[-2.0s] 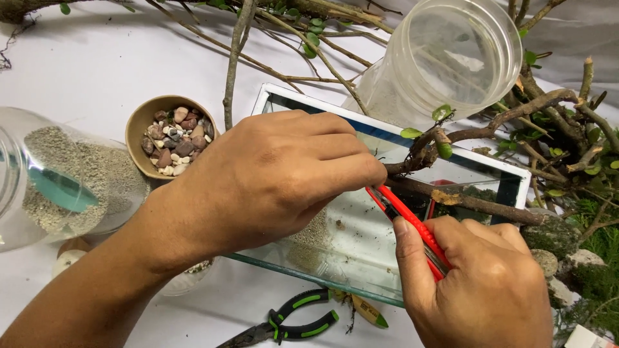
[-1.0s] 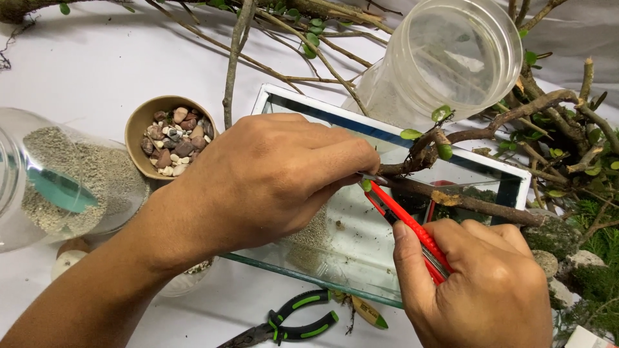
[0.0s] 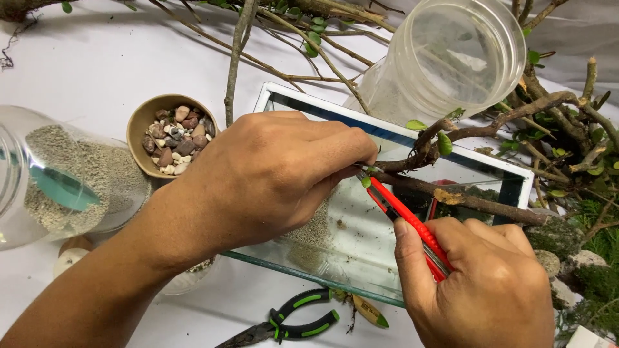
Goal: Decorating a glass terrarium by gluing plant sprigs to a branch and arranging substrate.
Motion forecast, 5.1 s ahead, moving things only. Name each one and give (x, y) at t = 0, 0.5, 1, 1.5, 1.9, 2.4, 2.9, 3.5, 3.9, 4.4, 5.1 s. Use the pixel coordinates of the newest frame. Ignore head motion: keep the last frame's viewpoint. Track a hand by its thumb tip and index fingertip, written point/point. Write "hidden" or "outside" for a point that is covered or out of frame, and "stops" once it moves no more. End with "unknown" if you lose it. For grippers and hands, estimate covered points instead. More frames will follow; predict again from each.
metal tweezers: (367, 168) (367, 168) (366, 167) (365, 167) (366, 166) (367, 159) (366, 154) (366, 154) (366, 151) stops
left hand: (338, 162)/(351, 165) (343, 161)/(347, 165) (342, 162)/(348, 166) (329, 156)/(348, 166) (320, 158)/(344, 169) (319, 158)/(346, 164) (315, 160)/(351, 154) (318, 162)/(345, 156) (325, 157)/(346, 153) (336, 152)/(344, 154) (334, 152)/(347, 153)
right hand: (403, 224)/(423, 251) (407, 221)/(421, 250) (403, 221)/(419, 244) (401, 224)/(418, 257) (399, 225)/(419, 265) (399, 225)/(421, 265) (397, 226)/(419, 265) (398, 224)/(423, 270) (399, 224)/(421, 266) (400, 225)/(424, 268) (399, 228)/(418, 259)

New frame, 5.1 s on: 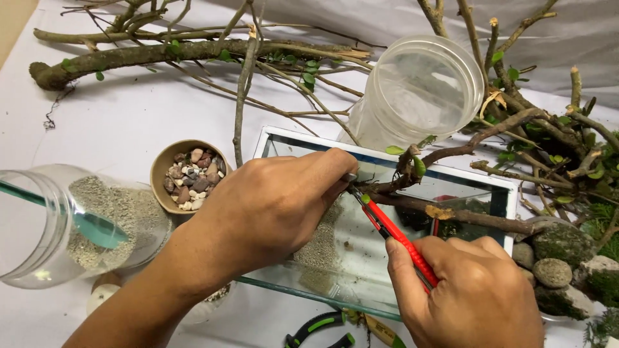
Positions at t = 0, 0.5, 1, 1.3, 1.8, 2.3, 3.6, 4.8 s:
red utility knife: (395, 235) (395, 236) (394, 236) (394, 236) (394, 235) (394, 236) hidden outside
metal tweezers: (349, 178) (348, 181) (349, 181) (349, 182) (348, 183) (346, 183) (223, 325) (262, 325)
left hand: (323, 184)/(333, 183) (338, 184)/(336, 183) (338, 188)/(334, 185) (339, 186)/(333, 186) (342, 189)/(338, 186) (335, 189)/(338, 189) (221, 296)/(240, 314) outside
right hand: (396, 246)/(418, 276) (394, 245)/(423, 289) (394, 247)/(420, 290) (393, 249)/(419, 287) (394, 250)/(415, 283) (395, 249)/(429, 297) outside/(465, 345) outside/(400, 328)

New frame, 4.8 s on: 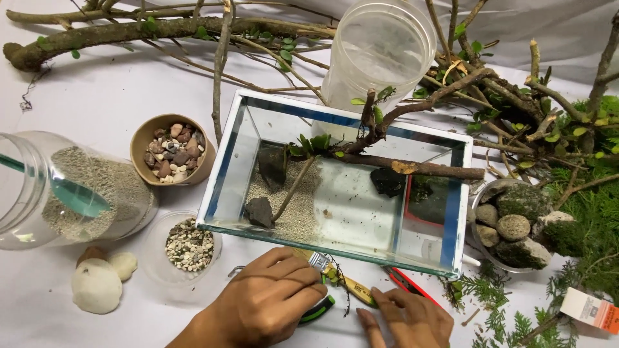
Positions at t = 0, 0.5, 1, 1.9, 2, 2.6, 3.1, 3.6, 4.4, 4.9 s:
wooden paintbrush with green tip: (340, 278) (349, 287) (456, 260) (341, 141) (333, 143) (352, 166) (357, 174) (347, 167) (361, 162) (340, 145)
left hand: (314, 287)/(320, 292) (287, 287)/(302, 289) (308, 281)/(314, 280) (301, 270)/(314, 269) (302, 268)/(314, 268) (302, 269)/(313, 271) stops
right hand: (363, 314)/(376, 288) (382, 321)/(396, 310) (478, 305)/(510, 278) (366, 213)/(383, 221) (366, 215)/(384, 219) (380, 232)/(391, 226) (386, 228)/(394, 221) (368, 222)/(377, 217) (391, 202)/(387, 198) (356, 192)/(373, 196)

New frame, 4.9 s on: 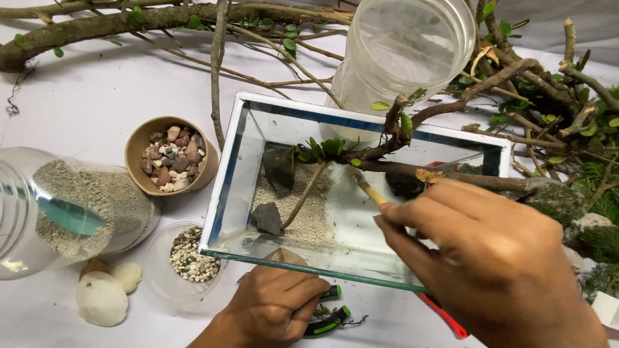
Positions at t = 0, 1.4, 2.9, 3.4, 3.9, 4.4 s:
wooden paintbrush with green tip: (374, 196) (349, 218) hidden (363, 291) (370, 295) (370, 295)
clear plastic cup of gravel: (190, 262) (190, 262) (190, 262) (190, 262) (190, 262) (215, 281)
left hand: (319, 288)/(328, 285) (319, 288)/(327, 285) (228, 321)/(209, 315) (241, 292)/(198, 256) (250, 299)/(247, 304) (251, 306)/(220, 283)
right hand: (377, 214)/(397, 219) (367, 249)/(371, 247) unknown

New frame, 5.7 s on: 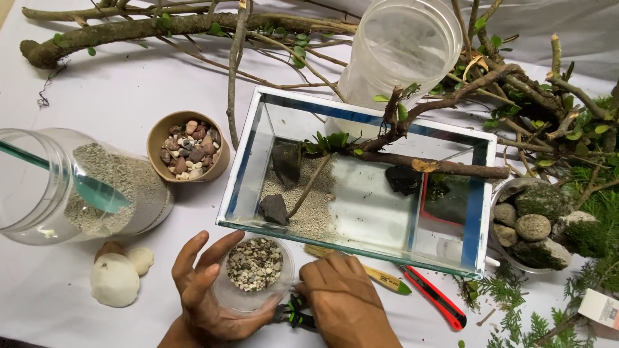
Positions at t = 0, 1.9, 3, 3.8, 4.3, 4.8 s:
clear plastic cup of gravel: (253, 274) (289, 279) stops
black and green pliers: (294, 313) (313, 317) stops
flat gray stone: hidden hidden hidden (536, 191) (583, 225) outside
left hand: (278, 296)/(217, 270) (300, 312)/(275, 241) (301, 309)/(278, 240) (300, 310)/(277, 239) (302, 327)/(276, 248) (292, 340)/(286, 314)
right hand: (298, 287)/(311, 286) outside (554, 167)/(558, 165) (520, 202)/(525, 187) (602, 232)/(595, 206) outside/(351, 341)

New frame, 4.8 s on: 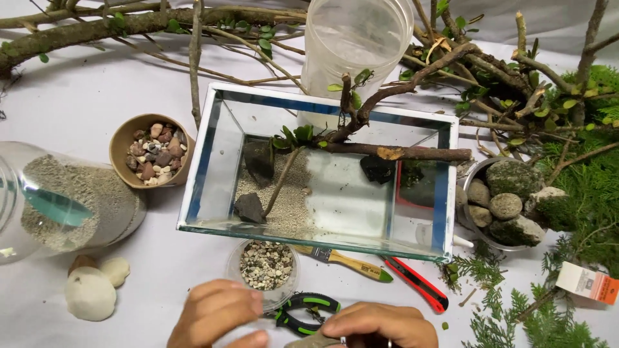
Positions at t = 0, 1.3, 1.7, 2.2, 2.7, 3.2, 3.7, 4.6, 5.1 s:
flat gray stone: (315, 341) (264, 187) hidden hidden hidden hidden (259, 134) stops
left hand: (269, 337)/(263, 312) (267, 203)/(252, 202) (253, 177)/(234, 189) (248, 169)/(237, 185) (251, 170)/(246, 186) (256, 173)/(248, 185) (258, 167)/(247, 180) (253, 161)/(241, 178) (254, 162)/(243, 180)
right hand: (333, 347)/(326, 333) outside/(301, 326) (309, 339)/(309, 328) (304, 335)/(306, 327) (302, 334)/(303, 325) (298, 332)/(299, 324) (295, 334)/(296, 328) (296, 329)/(295, 324) (298, 326)/(296, 323)

